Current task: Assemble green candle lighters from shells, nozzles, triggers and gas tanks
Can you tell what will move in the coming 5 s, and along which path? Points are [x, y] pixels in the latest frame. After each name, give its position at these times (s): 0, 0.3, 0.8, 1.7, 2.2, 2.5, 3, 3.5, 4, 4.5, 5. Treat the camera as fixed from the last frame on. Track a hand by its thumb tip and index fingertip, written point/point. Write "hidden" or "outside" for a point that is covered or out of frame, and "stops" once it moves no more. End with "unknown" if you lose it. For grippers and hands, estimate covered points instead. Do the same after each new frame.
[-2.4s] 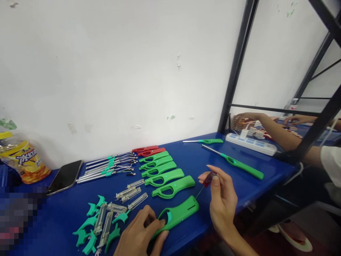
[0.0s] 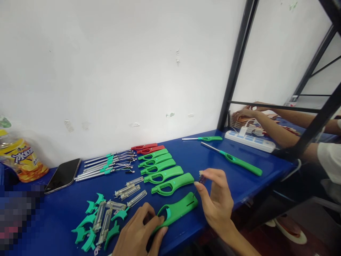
small red-handled screwdriver: [201, 181] [201, 182] [202, 183] [201, 179] [201, 178] [202, 177] [201, 176] [201, 176] [200, 180] [203, 193] [202, 191]
right hand: [199, 181]/[201, 173] [197, 182]/[202, 175] [197, 184]/[201, 178] [203, 181]/[203, 169] [202, 181]/[203, 167] [197, 182]/[202, 171] [201, 182]/[201, 167] [197, 182]/[200, 166] [200, 182]/[194, 166] [195, 195]/[192, 196] [194, 191]/[194, 195]

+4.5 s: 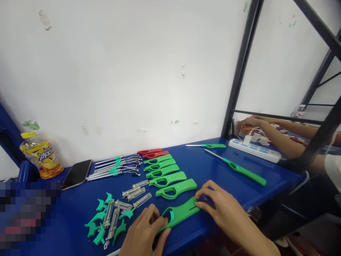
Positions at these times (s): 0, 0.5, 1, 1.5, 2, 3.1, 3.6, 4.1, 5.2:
small red-handled screwdriver: [206, 199] [205, 198] [205, 198] [207, 198] [209, 194] hidden hidden [218, 203] hidden
green shell half with slot: [181, 213] [181, 213] [182, 214] [182, 214] [182, 214] [182, 216] [188, 220] [184, 213] [177, 226]
plain green shell half: hidden hidden hidden hidden hidden hidden hidden [185, 210] [177, 221]
metal nozzle tube with teal collar: [114, 253] outside [110, 255] [110, 255] outside [115, 255] [117, 236] outside [106, 252]
teal trigger: [172, 215] [172, 215] [172, 216] [173, 217] [173, 216] [173, 217] [179, 218] hidden hidden
left hand: [163, 225]/[168, 225] [163, 226]/[168, 226] [165, 226]/[171, 226] [164, 227]/[171, 227] [164, 228]/[171, 227] [165, 231]/[169, 227] [166, 234]/[172, 214] unknown
right hand: [198, 201]/[195, 201] [197, 197]/[197, 201] [197, 196]/[198, 202] [198, 198]/[198, 203] [199, 192]/[200, 200] [132, 191]/[138, 190] [197, 208]/[196, 211] [195, 211]/[194, 205] [177, 237]/[173, 217]

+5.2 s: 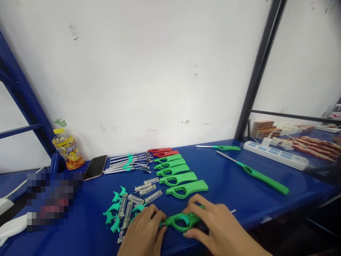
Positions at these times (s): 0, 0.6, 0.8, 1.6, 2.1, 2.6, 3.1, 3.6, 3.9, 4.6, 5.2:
small red-handled screwdriver: hidden hidden hidden [232, 201] [217, 217] [215, 219] [214, 220] [215, 222] [216, 220] [201, 223] [209, 220]
green shell half with slot: [188, 225] [186, 226] [186, 227] [192, 219] [191, 220] [189, 223] [188, 224] [191, 223] [191, 222] [185, 226] [186, 224]
plain green shell half: [188, 219] [186, 218] [186, 218] [223, 195] stops
metal nozzle tube with teal collar: [121, 239] [121, 240] [121, 241] [130, 236] [131, 235] [130, 240] [144, 233] [144, 233] [144, 233] [144, 233] [163, 225]
teal trigger: hidden hidden hidden [186, 220] [186, 219] [185, 221] [163, 205] [159, 205] stops
clear gas tank: hidden hidden hidden [201, 211] [196, 214] [196, 215] [195, 214] [195, 212] [194, 209] [179, 212] [173, 201]
left hand: [158, 223]/[166, 224] [158, 223]/[165, 224] [158, 222]/[165, 224] [170, 219]/[177, 213] [169, 214]/[176, 222] [165, 217]/[174, 223] [156, 207]/[161, 203] [177, 214]/[188, 214] [173, 215]/[189, 210] [165, 209]/[170, 216] [153, 215]/[161, 215]
right hand: [187, 234]/[183, 215] [180, 234]/[178, 214] [179, 234]/[179, 214] [216, 201]/[209, 187] [201, 212]/[194, 213] [208, 214]/[192, 213] [214, 215]/[193, 212] [209, 212]/[191, 210] [216, 213]/[191, 205] [189, 213]/[175, 210] [186, 217]/[182, 205]

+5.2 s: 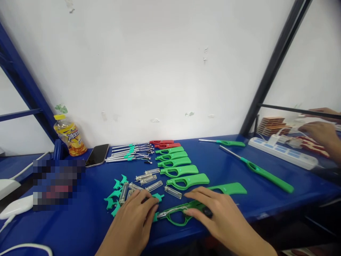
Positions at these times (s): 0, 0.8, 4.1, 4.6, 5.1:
small red-handled screwdriver: [208, 212] [216, 217] [219, 212] [238, 209] [235, 202]
green shell half with slot: [184, 214] [188, 214] [185, 218] [202, 213] [200, 201]
plain green shell half: [226, 189] [226, 189] [188, 211] [206, 206] [206, 196]
metal nozzle tube with teal collar: [162, 214] [143, 217] [119, 168] stops
left hand: [153, 204]/[161, 204] [155, 211]/[171, 205] unknown
right hand: [185, 208]/[182, 197] [196, 215]/[191, 206] [199, 214]/[193, 206] [215, 208]/[209, 199] [215, 199]/[210, 192]

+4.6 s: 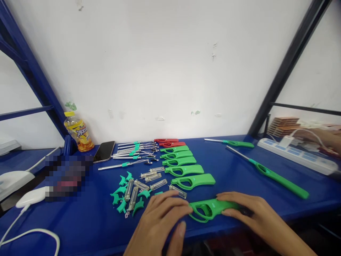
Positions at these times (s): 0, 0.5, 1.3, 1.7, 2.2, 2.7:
small red-handled screwdriver: [246, 211] [243, 204] [282, 179] [275, 185] [246, 202] [253, 176]
green shell half with slot: [208, 214] [206, 201] [201, 197] [201, 197] [209, 201] [229, 168]
plain green shell half: [213, 206] [212, 196] [206, 193] [206, 193] [214, 196] [231, 166]
assembled green candle lighter: [266, 171] [266, 171] [265, 169] [262, 171] [260, 167] [260, 167]
right hand: [221, 209]/[215, 200] [221, 200]/[216, 193] [266, 170]/[269, 170] [252, 175]/[251, 171] [225, 203]/[219, 192] [237, 173]/[238, 169]

